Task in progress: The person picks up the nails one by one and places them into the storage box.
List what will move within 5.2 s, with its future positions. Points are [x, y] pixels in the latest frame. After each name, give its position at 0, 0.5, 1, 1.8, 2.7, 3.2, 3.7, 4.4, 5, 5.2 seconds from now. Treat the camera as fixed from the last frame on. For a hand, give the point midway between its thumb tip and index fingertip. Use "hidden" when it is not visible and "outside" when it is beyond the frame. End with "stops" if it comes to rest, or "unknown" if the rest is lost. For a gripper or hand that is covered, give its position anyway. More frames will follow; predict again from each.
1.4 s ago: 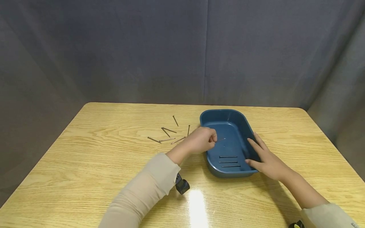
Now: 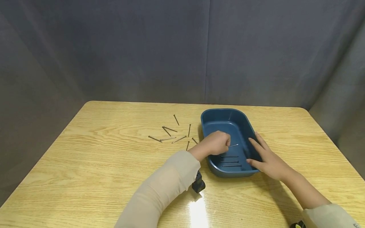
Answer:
thin metal nail: [233, 146] [233, 148] [233, 151] [233, 152] [229, 152] stops
left hand: [224, 145] [225, 147] [227, 148] [226, 148] [230, 145] [228, 142] [220, 140] [203, 138] [189, 142] [188, 144]

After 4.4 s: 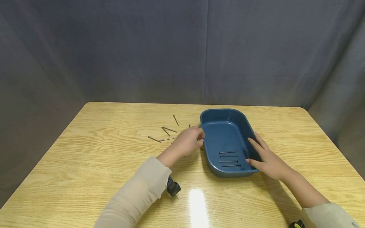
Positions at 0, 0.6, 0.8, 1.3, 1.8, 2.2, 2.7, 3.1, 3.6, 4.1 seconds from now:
thin metal nail: hidden hidden hidden hidden [189, 145] [190, 144] [194, 138] [204, 134] [216, 136] [224, 137]
left hand: [203, 138] [189, 142] [187, 144] [187, 146] [186, 146] [187, 147] [191, 140] [202, 135] [213, 136] [220, 137]

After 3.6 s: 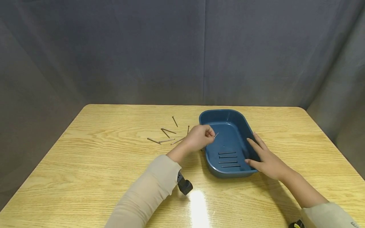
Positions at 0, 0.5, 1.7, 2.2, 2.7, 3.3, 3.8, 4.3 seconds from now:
thin metal nail: [215, 136] [223, 138] [231, 147] [231, 148] [232, 148] [232, 148] [230, 148] [228, 149]
left hand: [213, 136] [219, 138] [225, 144] [226, 144] [227, 144] [227, 144] [231, 138] unknown

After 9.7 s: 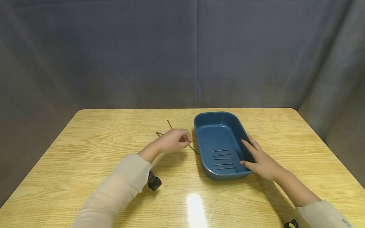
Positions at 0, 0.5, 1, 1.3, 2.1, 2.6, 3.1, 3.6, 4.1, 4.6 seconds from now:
thin metal nail: [191, 142] [206, 139] [218, 140] [221, 139] [225, 143] [225, 145] [224, 146] [224, 146] [224, 146] [220, 146]
left hand: [190, 141] [202, 139] [213, 140] [215, 140] [219, 142] [219, 144] [219, 142] [218, 143] [220, 141] [224, 138]

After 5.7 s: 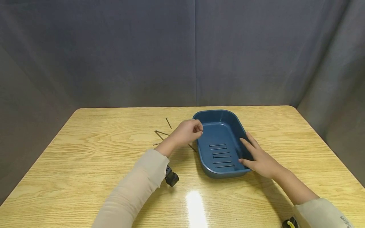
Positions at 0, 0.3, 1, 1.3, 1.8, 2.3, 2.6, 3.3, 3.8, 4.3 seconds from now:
thin metal nail: [156, 144] [156, 144] [156, 144] [156, 144] [164, 142] [165, 143] [165, 142] [175, 138] [186, 135] [198, 131]
left hand: [202, 131] [189, 132] [172, 138] [168, 139] [164, 142] [164, 142] [163, 142] [174, 138] [186, 135] [196, 132]

